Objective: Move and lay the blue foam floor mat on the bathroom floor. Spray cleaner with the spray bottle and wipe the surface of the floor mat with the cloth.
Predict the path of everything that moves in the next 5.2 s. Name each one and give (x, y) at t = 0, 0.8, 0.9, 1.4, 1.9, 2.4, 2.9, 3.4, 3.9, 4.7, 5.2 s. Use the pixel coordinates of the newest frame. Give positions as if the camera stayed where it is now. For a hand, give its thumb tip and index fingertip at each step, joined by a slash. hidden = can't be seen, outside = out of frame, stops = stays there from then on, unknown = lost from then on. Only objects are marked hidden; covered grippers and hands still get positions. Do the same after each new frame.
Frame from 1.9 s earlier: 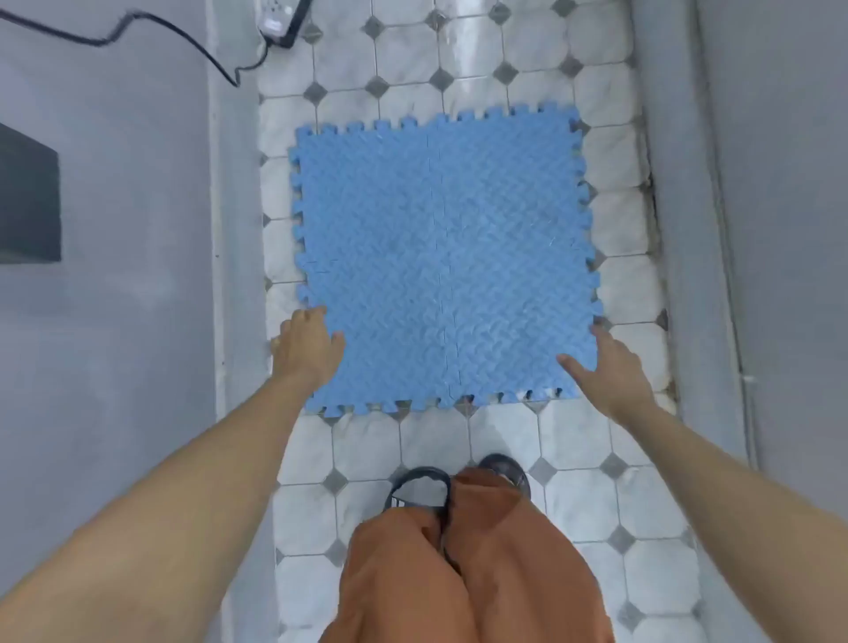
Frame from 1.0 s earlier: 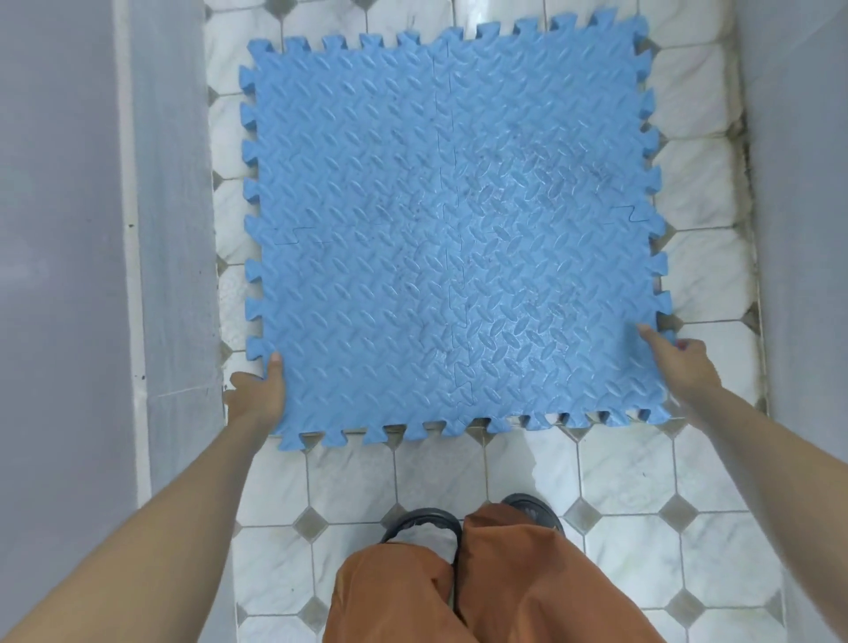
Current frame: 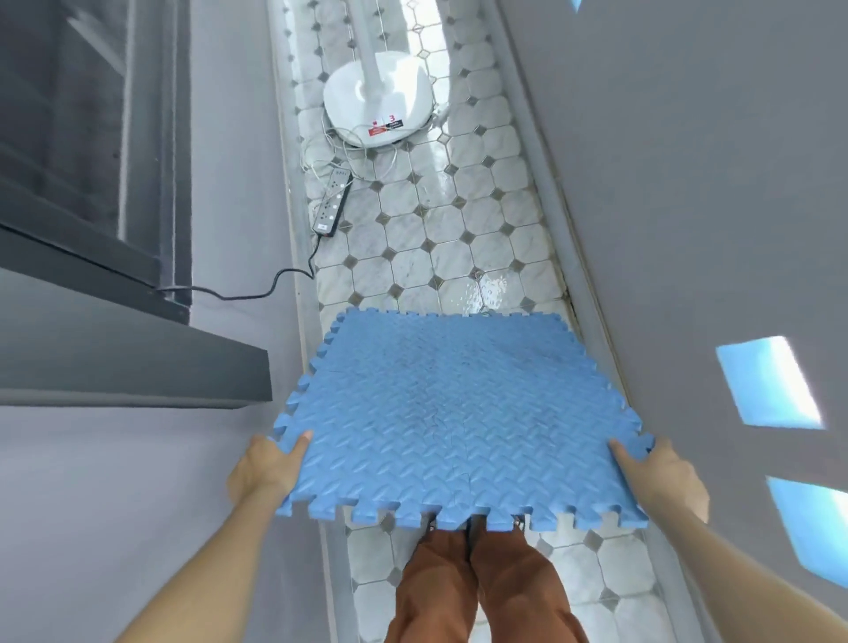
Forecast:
blue foam floor mat: (457, 398) outside outside outside outside outside outside outside outside stops
left hand: (305, 432)/(265, 454) (455, 483)/(427, 424) (512, 524)/(482, 455) outside outside outside outside outside outside unknown
right hand: (616, 439)/(651, 456) outside outside outside outside outside outside outside outside unknown

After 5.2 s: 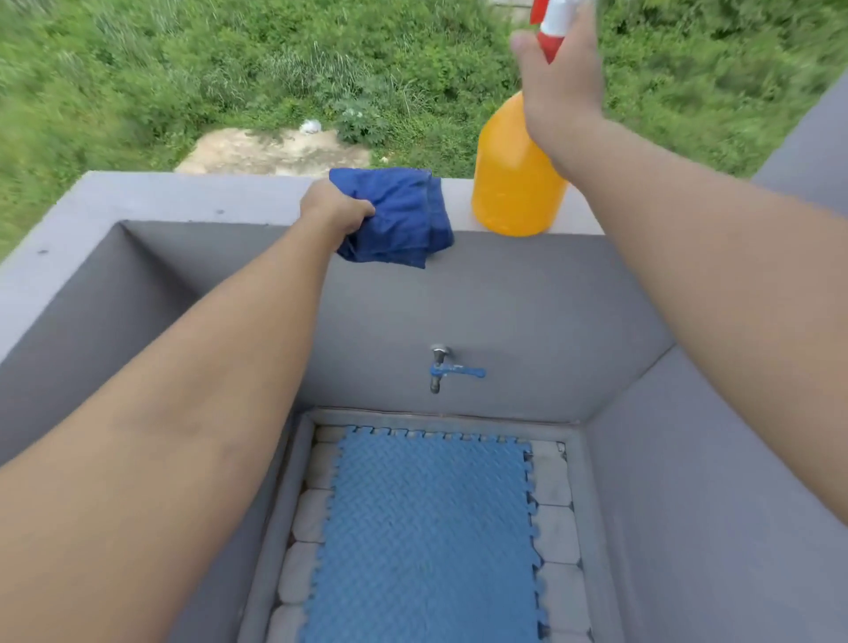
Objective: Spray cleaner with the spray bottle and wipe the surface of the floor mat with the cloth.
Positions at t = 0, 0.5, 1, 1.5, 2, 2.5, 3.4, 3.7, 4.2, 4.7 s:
dark blue cloth: (392, 215) (324, 406) (301, 580) (294, 553) (319, 540) (322, 497) (347, 525) (341, 514) (337, 515) (351, 548)
orange spray bottle: (522, 152) (517, 506) outside outside outside (435, 608) outside outside outside outside
left hand: (373, 206)/(347, 204) (310, 411)/(321, 394) (272, 599)/(289, 580) (285, 556)/(292, 548) (310, 545)/(319, 534) (309, 503)/(310, 492) (341, 525)/(345, 520) (336, 516)/(339, 503) (336, 516)/(333, 510) (352, 578)/(353, 548)
right hand: (528, 36)/(552, 20) (476, 438)/(497, 391) outside (388, 636)/outside (408, 594)/(414, 613) (388, 565)/(402, 575) (452, 595)/(462, 615) (459, 596)/(464, 618) (396, 614)/(408, 627) (400, 642)/outside

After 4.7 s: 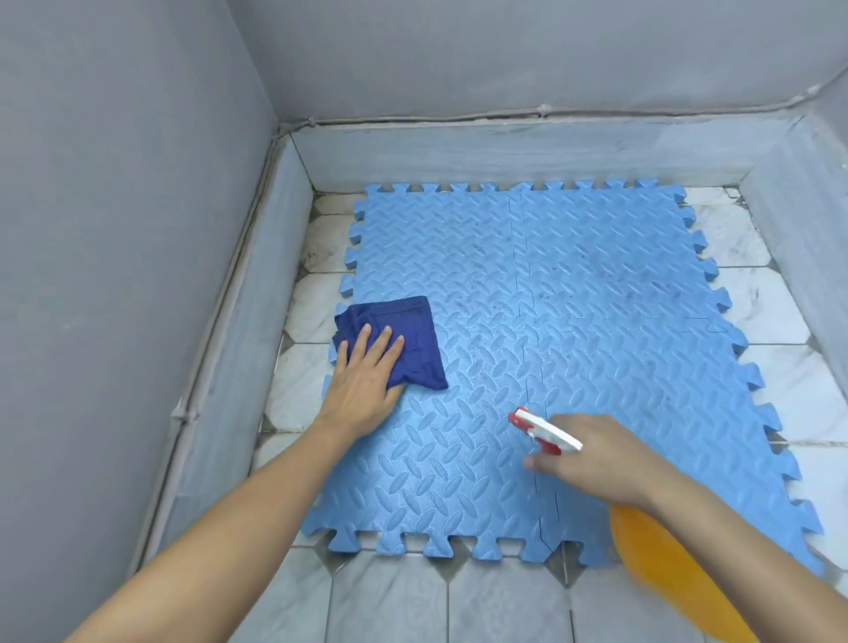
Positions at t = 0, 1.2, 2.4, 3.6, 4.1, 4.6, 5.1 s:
dark blue cloth: (392, 342) (394, 338) (390, 349) (387, 349) (391, 349) (382, 277) (399, 259)
orange spray bottle: (656, 550) (740, 626) (751, 551) outside stops
left hand: (401, 379)/(397, 337) (432, 363)/(424, 329) (420, 387)/(409, 338) (421, 373)/(416, 339) (431, 362)/(426, 331) (430, 273)/(416, 248) (440, 259)/(426, 234)
right hand: (520, 451)/(558, 454) (687, 448)/(701, 493) (792, 382)/(769, 434) outside (595, 421)/(614, 384) (577, 374)/(596, 333) (578, 373)/(600, 335)

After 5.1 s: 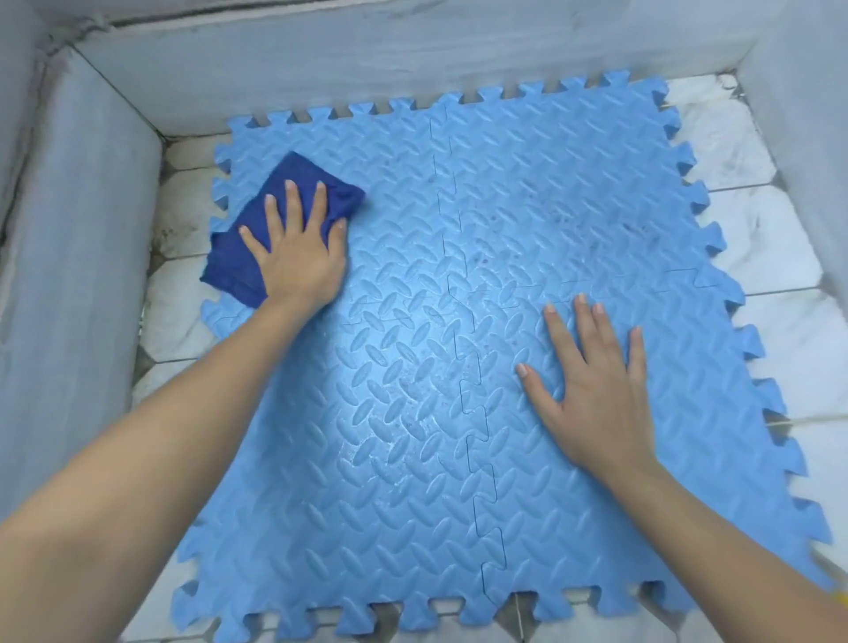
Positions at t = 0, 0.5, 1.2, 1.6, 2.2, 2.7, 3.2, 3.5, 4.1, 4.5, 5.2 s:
dark blue cloth: (281, 228) (378, 192) (401, 164) (242, 189) (307, 161) (511, 128) (599, 139) (372, 159) (321, 286) (432, 392) (518, 307)
left hand: (337, 222)/(316, 187) (431, 207)/(427, 170) (448, 179)/(443, 144) (292, 173)/(272, 147) (376, 156)/(363, 119) (569, 138)/(566, 105) (630, 167)/(640, 129) (408, 184)/(382, 142) (353, 333)/(364, 284) (483, 468)/(500, 410) (568, 357)/(583, 317)
right hand: (528, 366)/(556, 308) (532, 365)/(557, 311) (536, 369)/(559, 315) (571, 346)/(566, 309) (590, 335)/(605, 294) (588, 336)/(602, 292) (587, 336)/(602, 292) (588, 338)/(603, 294) (594, 337)/(605, 292) (588, 339)/(600, 293) (734, 384)/(744, 343)

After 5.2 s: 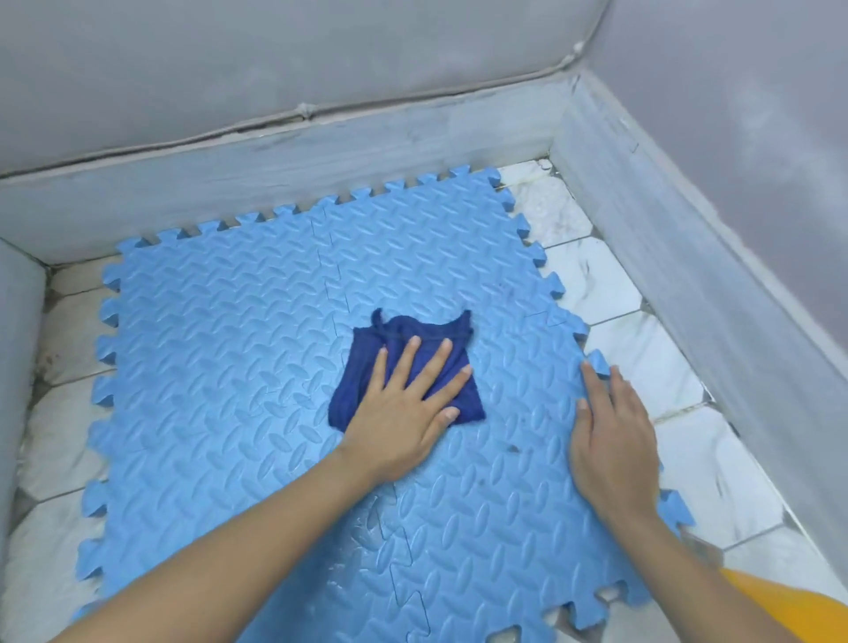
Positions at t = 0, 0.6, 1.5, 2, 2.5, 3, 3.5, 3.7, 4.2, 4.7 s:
dark blue cloth: (405, 371) (487, 364) (319, 391) (391, 516) (181, 608) (246, 472) (476, 421) (515, 372) (578, 377) (440, 536)
left hand: (453, 408)/(463, 369) (528, 400)/(541, 360) (358, 416)/(359, 370) (432, 572)/(441, 510) outside/(278, 575) (302, 495)/(288, 430) (518, 481)/(536, 435) (568, 408)/(573, 366) (624, 425)/(634, 396) (447, 637)/(492, 597)
right hand: (590, 403)/(594, 366) (601, 413)/(597, 370) (605, 414)/(599, 371) (598, 405)/(597, 370) (597, 406)/(599, 370) (602, 486)/(638, 450) (630, 530)/(675, 484) (619, 547)/(691, 511) (609, 542)/(696, 505) (609, 544)/(692, 501)

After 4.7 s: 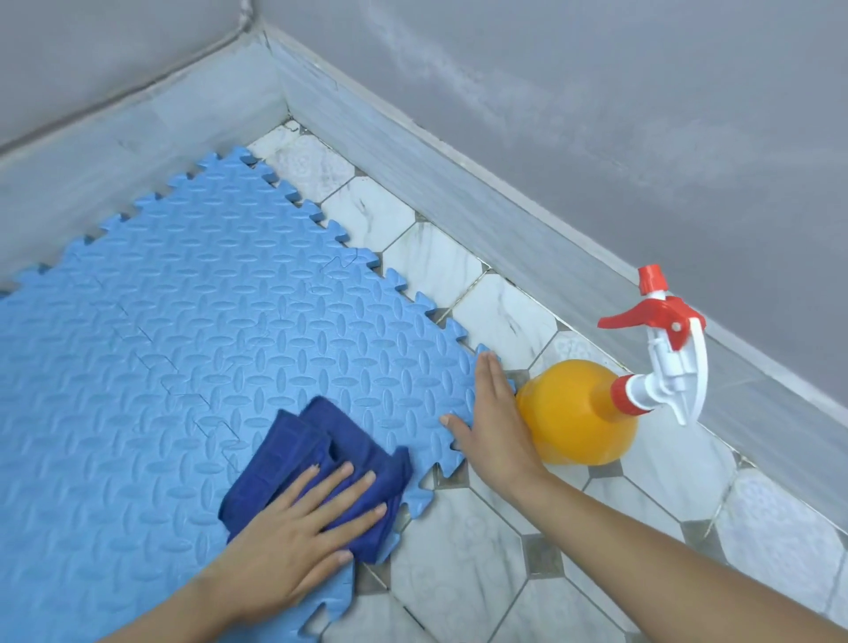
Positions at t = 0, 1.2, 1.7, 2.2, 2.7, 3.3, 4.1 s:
dark blue cloth: (315, 480) outside (186, 552) (122, 552) outside (93, 491) outside
left hand: (350, 548)/(377, 498) (75, 565)/(56, 525) (264, 568)/(260, 513) (233, 542)/(229, 489) (60, 536)/(17, 504) (83, 499)/(90, 475) outside
right hand: (442, 409)/(484, 346) (373, 404)/(368, 357) (368, 407)/(369, 360) (325, 427)/(326, 385) (326, 430)/(312, 384) (428, 376)/(435, 335) (46, 201)/(58, 127)

